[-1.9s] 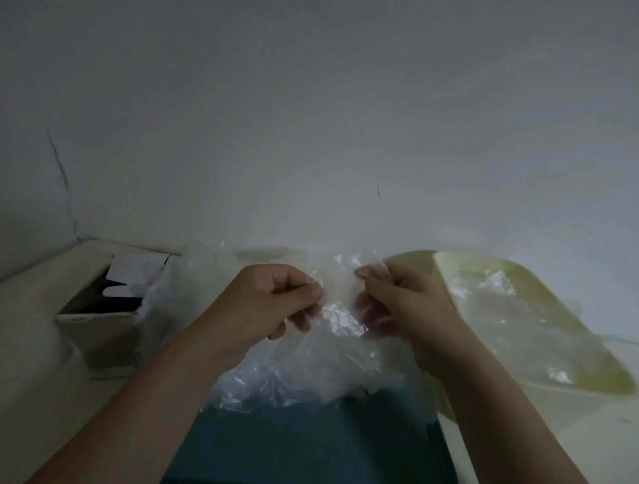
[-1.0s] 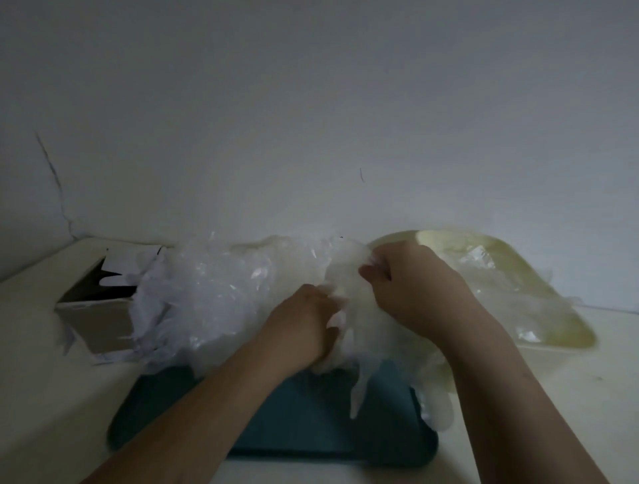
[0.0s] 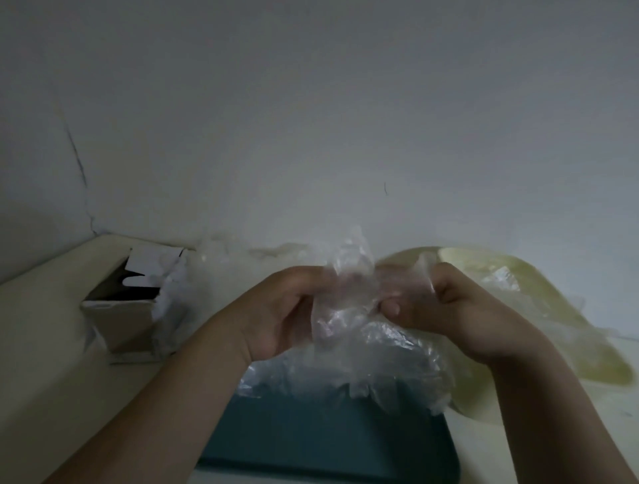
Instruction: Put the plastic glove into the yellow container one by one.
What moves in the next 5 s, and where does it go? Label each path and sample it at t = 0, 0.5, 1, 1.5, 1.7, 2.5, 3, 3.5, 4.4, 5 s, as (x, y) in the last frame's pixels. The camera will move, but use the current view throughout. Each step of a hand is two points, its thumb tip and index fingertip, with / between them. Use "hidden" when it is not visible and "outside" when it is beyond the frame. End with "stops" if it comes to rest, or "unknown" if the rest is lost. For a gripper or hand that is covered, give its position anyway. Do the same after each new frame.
clear plastic glove: (399, 334) (421, 348) (426, 354) (466, 300) (525, 297) hidden hidden hidden hidden hidden
clear plastic glove: (347, 304) (354, 338) (347, 344) (370, 269) (402, 269) (517, 305) (502, 327) hidden hidden hidden
clear plastic glove: hidden hidden hidden hidden hidden hidden hidden hidden (359, 309) (368, 322)
left hand: (347, 281)/(368, 290) (340, 272)/(337, 280) (339, 267)/(345, 271) (342, 223)/(357, 221) (387, 207)/(397, 211) (499, 260)/(500, 250) (467, 229)/(466, 219) (383, 370)/(378, 352) (322, 242)/(347, 275) (317, 264)/(332, 275)
right hand: (380, 306)/(370, 308) (392, 293)/(382, 300) (389, 296)/(384, 308) (458, 241)/(447, 247) (525, 248)/(520, 255) (599, 210)/(583, 198) (470, 340)/(444, 297) (493, 295)/(472, 270) (367, 271)/(377, 292) (401, 248)/(380, 284)

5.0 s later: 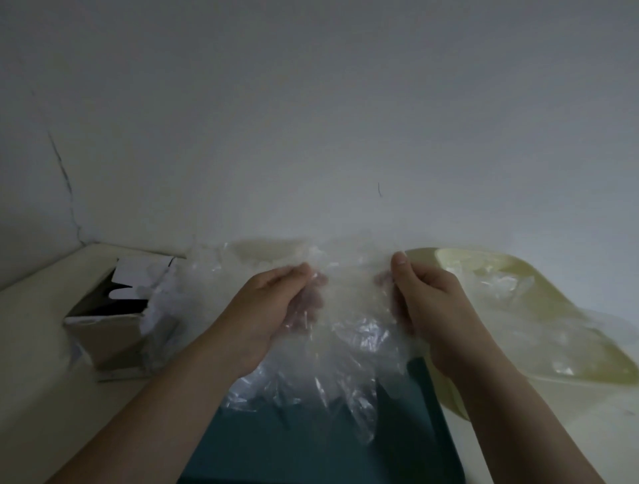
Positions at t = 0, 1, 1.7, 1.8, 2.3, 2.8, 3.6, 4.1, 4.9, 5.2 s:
clear plastic glove: (364, 329) (452, 266) hidden hidden hidden hidden hidden hidden hidden hidden
clear plastic glove: (334, 334) (337, 293) (514, 266) (512, 285) (506, 310) (509, 324) hidden hidden hidden hidden
clear plastic glove: hidden hidden hidden hidden hidden hidden (343, 301) (368, 341) (416, 278) (504, 292)
clear plastic glove: hidden hidden hidden hidden hidden hidden (334, 311) (339, 337) (309, 312) (347, 301)
left hand: (310, 270)/(326, 280) (309, 266)/(319, 266) (492, 202)/(493, 209) (485, 221)/(490, 227) (464, 243)/(453, 219) (421, 301)/(424, 298) (326, 280)/(333, 292) (326, 290)/(324, 304) (293, 267)/(304, 274) (339, 248)/(348, 254)
right hand: (396, 252)/(376, 289) (502, 209)/(463, 223) (538, 267)/(530, 249) (540, 241)/(551, 215) (465, 315)/(463, 270) (490, 348)/(468, 303) (362, 271)/(358, 262) (371, 276)/(358, 287) (437, 227)/(418, 224) (503, 232)/(498, 247)

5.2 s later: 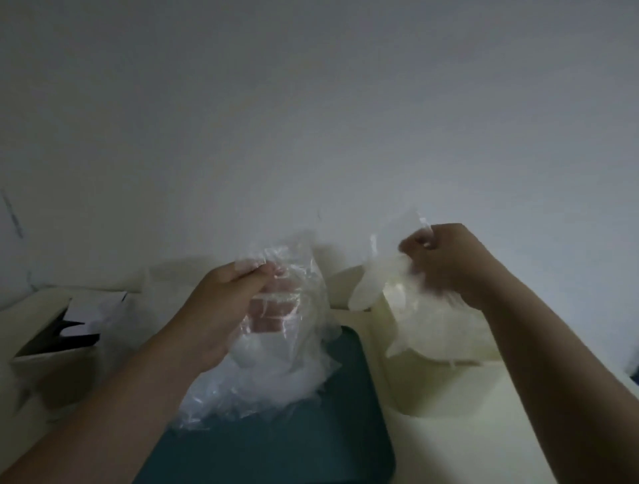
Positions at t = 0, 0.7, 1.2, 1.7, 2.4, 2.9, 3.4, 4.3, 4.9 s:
clear plastic glove: (285, 314) (453, 295) (427, 321) hidden hidden hidden hidden hidden hidden
clear plastic glove: hidden hidden hidden hidden (281, 330) (308, 366) (328, 393) (310, 355) (327, 343)
clear plastic glove: hidden hidden hidden hidden (273, 335) (291, 363) (302, 384) (276, 348) (246, 344)
left hand: (274, 270)/(284, 274) (418, 255)/(421, 250) (388, 255)/(388, 237) (314, 382)/(297, 374) (270, 286)/(284, 304) (262, 305)/(264, 310) (284, 344)/(284, 355) (270, 302)/(265, 313) (242, 285)/(250, 288)
right hand: (409, 245)/(406, 257) (489, 217)/(484, 202) (398, 333)/(387, 319) (368, 277)/(360, 269) (284, 308)/(292, 286) (299, 305)/(313, 325) (306, 347)/(334, 352) (304, 305)/(316, 324) (323, 275)/(327, 302)

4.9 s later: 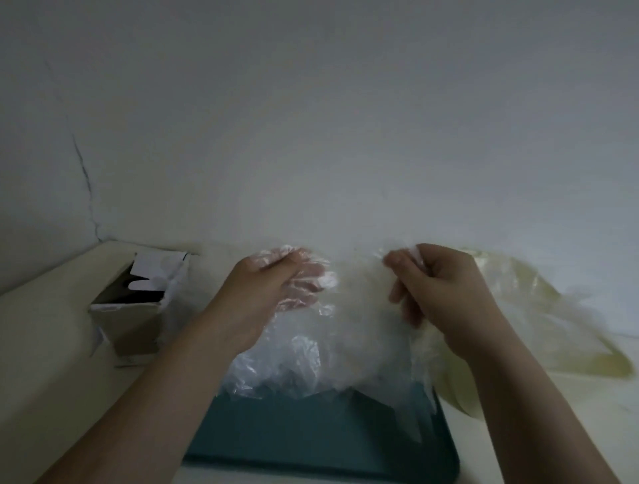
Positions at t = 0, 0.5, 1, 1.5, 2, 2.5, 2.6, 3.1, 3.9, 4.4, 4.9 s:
clear plastic glove: (394, 329) (525, 303) hidden hidden hidden hidden hidden hidden hidden hidden hidden
clear plastic glove: (305, 319) (392, 279) (531, 298) (507, 318) hidden hidden hidden hidden hidden hidden hidden
clear plastic glove: hidden hidden hidden hidden (380, 356) (345, 308) (353, 291) (368, 323) (380, 300) (367, 341) (380, 337)
clear plastic glove: hidden hidden hidden hidden (370, 355) (335, 318) (343, 305) (344, 317) (332, 300) (320, 337) (305, 315)
left hand: (304, 257)/(311, 262) (408, 210)/(417, 186) (497, 266)/(500, 261) (469, 263)/(453, 226) (364, 367)/(343, 366) (335, 287)/(348, 299) (340, 291)/(346, 306) (328, 343)/(320, 350) (334, 299)/(345, 321) (314, 291)/(334, 313) (279, 240)/(292, 259)
right hand: (395, 255)/(398, 285) (525, 230)/(530, 249) (582, 232)/(573, 219) (463, 324)/(458, 297) (456, 277)/(428, 255) (374, 273)/(373, 251) (376, 278)/(367, 252) (372, 275)/(384, 298) (390, 297)/(380, 297) (362, 300)/(355, 305) (386, 281)/(390, 298)

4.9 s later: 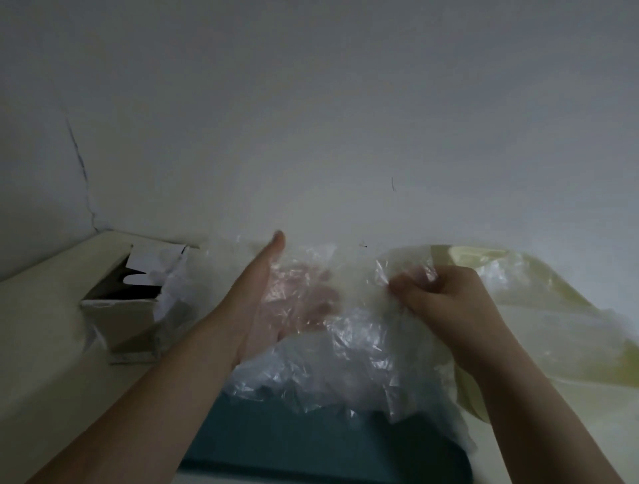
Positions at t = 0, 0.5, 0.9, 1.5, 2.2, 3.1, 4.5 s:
clear plastic glove: (389, 339) (387, 332) (388, 340) (397, 327) (552, 303) hidden hidden
clear plastic glove: (310, 314) (321, 326) (341, 326) (357, 330) (391, 282) (521, 319) hidden
left hand: (284, 235)/(296, 254) (310, 285)/(308, 302) (326, 260)/(344, 233) (294, 196)/(317, 228) (418, 204)/(419, 209) (509, 270)/(486, 233) (330, 264)/(331, 288)
right hand: (397, 280)/(400, 299) (402, 267)/(398, 250) (367, 286)/(364, 287) (422, 270)/(422, 277) (534, 231)/(536, 240) (523, 289)/(508, 276) (427, 239)/(377, 268)

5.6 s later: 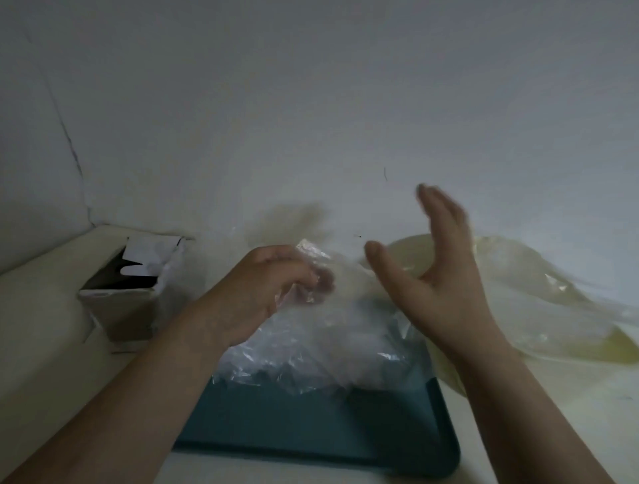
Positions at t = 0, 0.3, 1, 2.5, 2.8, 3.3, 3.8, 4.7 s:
clear plastic glove: (339, 309) (357, 336) (398, 392) (388, 328) (412, 277) (541, 289) hidden hidden
clear plastic glove: (319, 304) (332, 345) (358, 366) (342, 323) (307, 305) (411, 250) (546, 271) (501, 300)
left hand: (313, 281)/(326, 282) (343, 306)/(342, 305) (322, 306)/(332, 310) (324, 261)/(338, 271) (312, 243)/(323, 245) (429, 182)/(446, 187) (514, 219)/(524, 208) (424, 274)/(425, 273)
right hand: (367, 250)/(419, 189) (347, 296)/(344, 308) (358, 326)/(378, 348) (388, 251)/(384, 263) (422, 207)/(417, 219) (529, 213)/(534, 227) (555, 222)/(555, 209) (474, 320)/(468, 308)

